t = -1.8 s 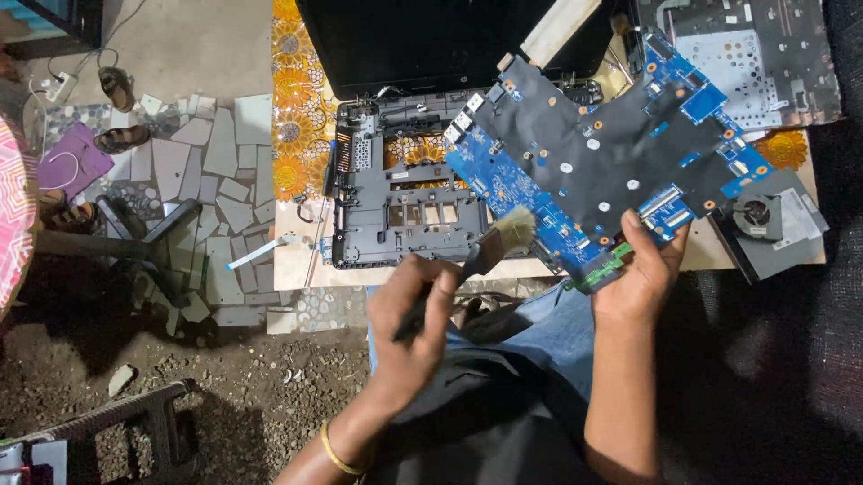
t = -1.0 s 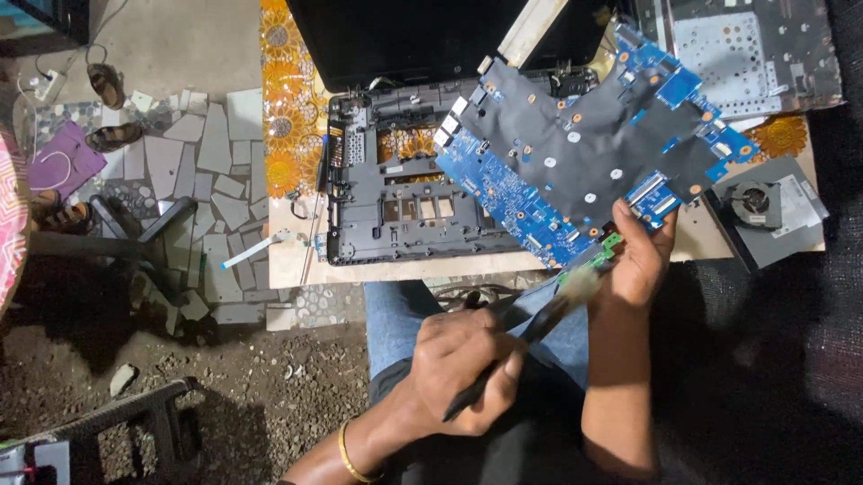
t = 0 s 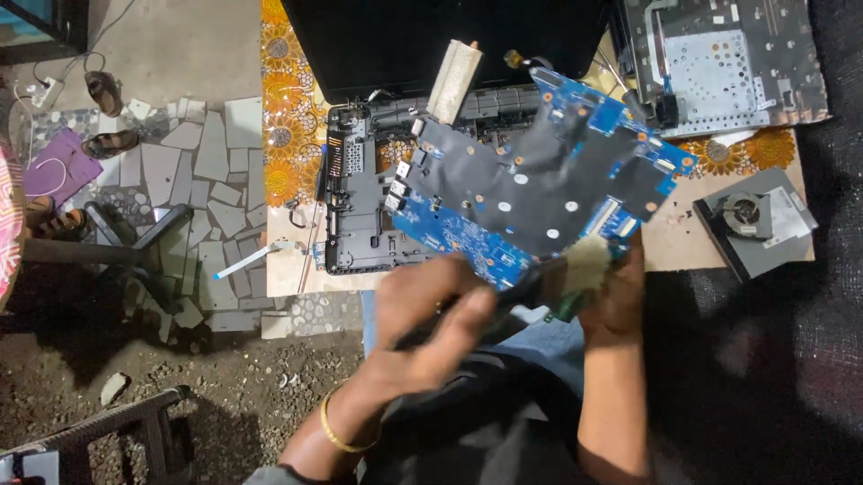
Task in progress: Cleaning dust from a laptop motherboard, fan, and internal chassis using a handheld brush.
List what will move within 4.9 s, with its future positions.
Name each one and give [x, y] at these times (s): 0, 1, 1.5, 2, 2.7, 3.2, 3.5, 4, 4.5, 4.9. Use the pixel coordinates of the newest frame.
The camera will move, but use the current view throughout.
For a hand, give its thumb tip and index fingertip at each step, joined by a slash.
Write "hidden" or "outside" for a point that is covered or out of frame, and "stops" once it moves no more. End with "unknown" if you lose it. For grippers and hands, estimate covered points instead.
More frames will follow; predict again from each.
blue laptop motherboard: [537, 182] [575, 234] [600, 222] [599, 191] [552, 168] [556, 147] [552, 146] [540, 148] [548, 153] [553, 156]
black-handled paintbrush: [510, 299] [390, 290] [387, 254] [429, 216] [428, 213] [414, 202] [393, 193] [386, 174] [410, 202] [414, 194]
left hand: [485, 293]/[486, 304] [365, 298]/[364, 322] [381, 313]/[367, 285] [400, 272]/[433, 240] [422, 252]/[438, 236] [414, 226]/[422, 217] [383, 216]/[390, 230] [368, 182]/[370, 195] [388, 207]/[393, 217] [408, 210]/[408, 221]
right hand: [582, 258]/[616, 211] [635, 270]/[653, 219] [660, 270]/[680, 237] [670, 225]/[656, 141] [623, 200]/[620, 124] [622, 176]/[617, 102] [618, 175]/[613, 102] [603, 178]/[578, 104] [611, 184]/[605, 118] [613, 187]/[604, 118]

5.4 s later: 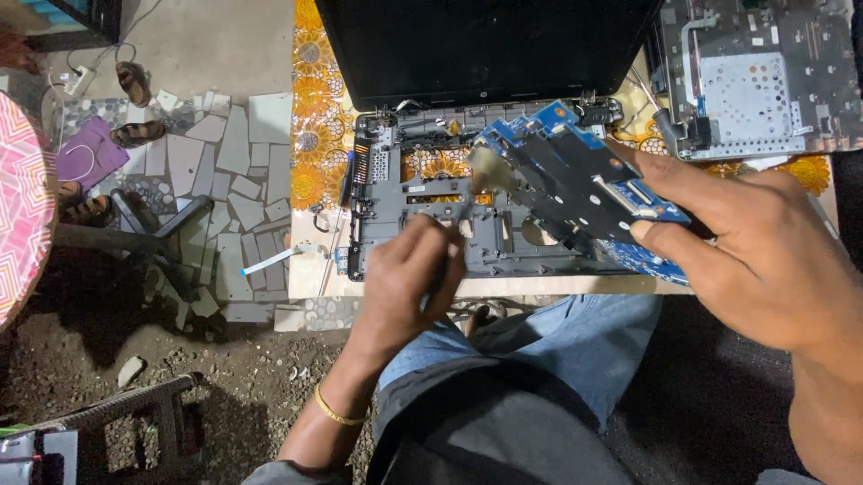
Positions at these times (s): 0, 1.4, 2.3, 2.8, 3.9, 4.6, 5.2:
blue laptop motherboard: [585, 194] [592, 186] [606, 188] [598, 193] stops
black-handled paintbrush: [458, 222] [428, 206] [458, 216] [460, 221] [448, 213] [433, 204] [465, 221]
left hand: [456, 245]/[452, 255] [431, 232]/[433, 237] [444, 245]/[446, 251] [446, 242]/[444, 250] [439, 242]/[436, 259] [432, 233]/[433, 240] [458, 244]/[456, 255]
right hand: [645, 230]/[640, 160] [650, 220]/[645, 146] [663, 221]/[654, 146] [656, 228]/[650, 151] [651, 223]/[651, 152] [646, 224]/[648, 151] [648, 225]/[642, 157]

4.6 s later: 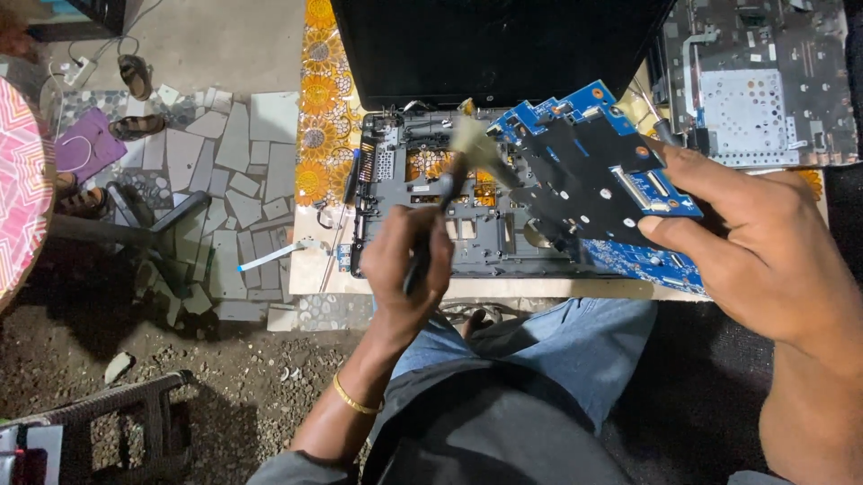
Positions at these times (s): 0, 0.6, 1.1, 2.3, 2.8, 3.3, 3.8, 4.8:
blue laptop motherboard: [599, 189] [603, 191] [612, 194] [593, 185] [583, 175] [602, 177] [602, 190] [642, 200]
black-handled paintbrush: [442, 199] [474, 217] [438, 192] [446, 210] [441, 204] [436, 198] [418, 203] [370, 247]
left hand: [441, 228]/[442, 235] [467, 239]/[464, 250] [439, 218]/[438, 228] [431, 229]/[430, 233] [427, 223]/[430, 232] [427, 223]/[432, 230] [415, 225]/[414, 230] [366, 240]/[395, 247]
right hand: [650, 225]/[654, 154] [653, 226]/[648, 160] [665, 227]/[665, 166] [647, 216]/[646, 148] [635, 201]/[636, 148] [656, 208]/[654, 141] [658, 221]/[663, 154] [700, 227]/[692, 172]

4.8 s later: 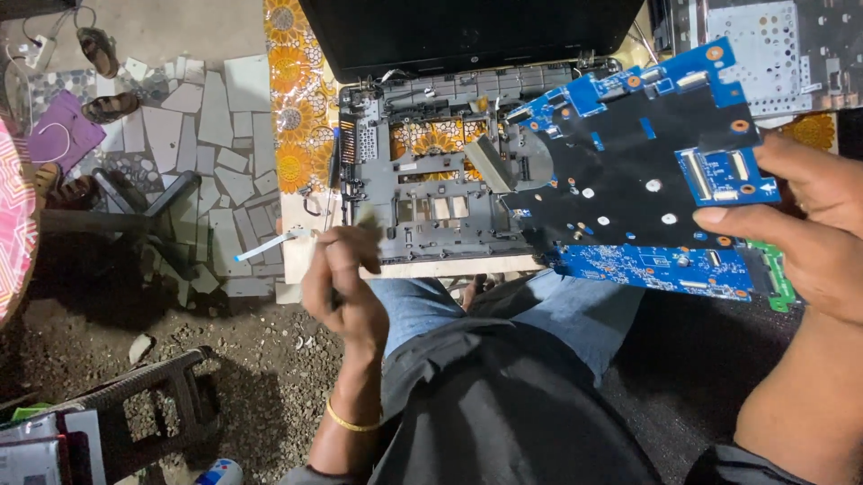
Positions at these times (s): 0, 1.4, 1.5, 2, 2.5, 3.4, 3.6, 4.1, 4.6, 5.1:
blue laptop motherboard: [636, 182] [629, 190] [638, 186] [676, 179] [674, 181] [500, 135] [468, 168] [509, 204] [652, 182] [681, 176]
black-handled paintbrush: [353, 253] [395, 223] [362, 237] [435, 269] [340, 182] [442, 135] [388, 122] [376, 162] [365, 200] [477, 213]
left hand: [348, 248]/[380, 249] [409, 203]/[418, 226] [321, 212]/[360, 227] [366, 254]/[415, 251] [311, 236]/[332, 204] [483, 214]/[444, 190] [405, 193]/[382, 178] [397, 221]/[402, 214] [333, 249]/[342, 220] [457, 239]/[469, 227]
right hand: [698, 211]/[690, 148] [693, 225]/[694, 158] [701, 221]/[709, 154] [742, 207]/[781, 148] [741, 214]/[763, 169] [496, 286]/[483, 228] [511, 280]/[498, 236] [592, 220]/[564, 209] [735, 191]/[709, 188] [778, 179]/[763, 177]

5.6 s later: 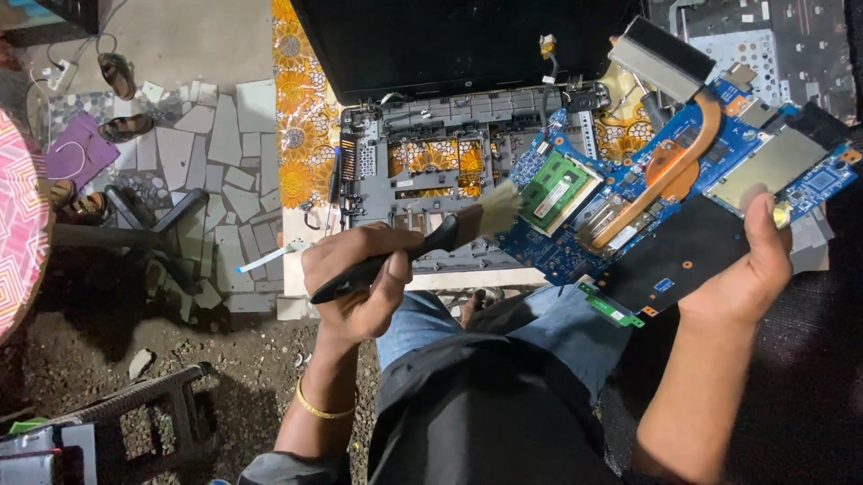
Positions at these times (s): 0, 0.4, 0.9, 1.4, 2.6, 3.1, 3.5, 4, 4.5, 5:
blue laptop motherboard: [672, 197] [669, 219] [652, 243] [650, 245] [649, 220] [652, 218] stops
black-handled paintbrush: [421, 245] [455, 272] [474, 266] [466, 260] [457, 246] [456, 246] [422, 255] [445, 258] [445, 254] [482, 236]
left hand: [400, 259]/[417, 246] [439, 255]/[467, 258] [512, 243]/[511, 228] [508, 240]/[507, 230] [508, 238]/[490, 219] [495, 229]/[483, 221] [461, 219]/[467, 217] [493, 239]/[485, 218] [493, 238]/[487, 217] [526, 214]/[498, 191]
right hand: [760, 206]/[746, 196] [759, 237]/[773, 216] [729, 288]/[763, 265] [723, 287]/[755, 264] [729, 251]/[741, 251] [748, 242]/[737, 239] [759, 222]/[737, 219] [753, 220]/[731, 217] [759, 225]/[738, 219] [734, 234]/[724, 242]

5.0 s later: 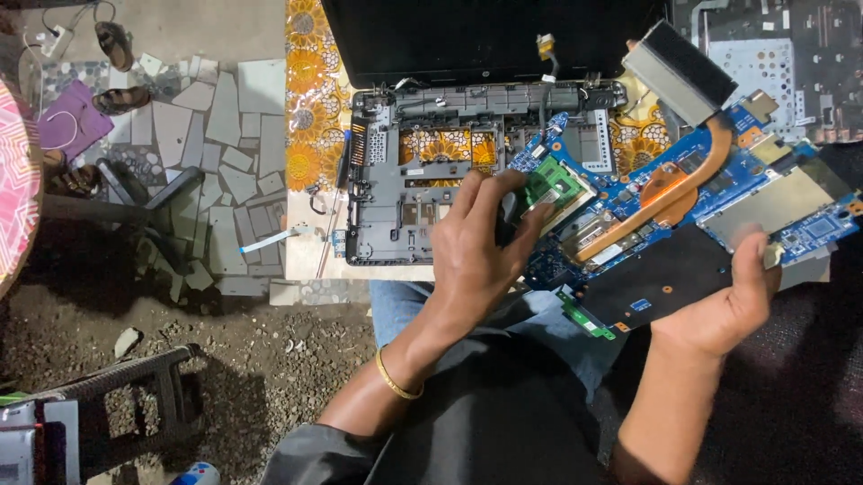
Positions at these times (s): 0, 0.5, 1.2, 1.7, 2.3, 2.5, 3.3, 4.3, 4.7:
blue laptop motherboard: [667, 213] [658, 212] [654, 220] [649, 221] [644, 223] [644, 225] [654, 228] [632, 239] [641, 236]
black-handled paintbrush: [502, 226] [492, 215] [485, 212] [484, 212] [489, 217] [491, 221] [479, 247] [452, 230] [417, 235]
left hand: [548, 207]/[521, 182] [543, 212]/[521, 181] [542, 216]/[513, 195] [538, 213]/[513, 195] [533, 216]/[508, 198] [537, 222]/[513, 203] [520, 236]/[521, 214] [504, 183]/[500, 183] [402, 164]/[441, 175]
right hand: [754, 238]/[742, 246] [740, 253]/[735, 243] [740, 255]/[728, 249] [732, 252]/[726, 249] [726, 251]/[737, 251] [725, 252]/[744, 239] [739, 247]/[736, 230] [716, 254]/[728, 219] [730, 254]/[718, 250]

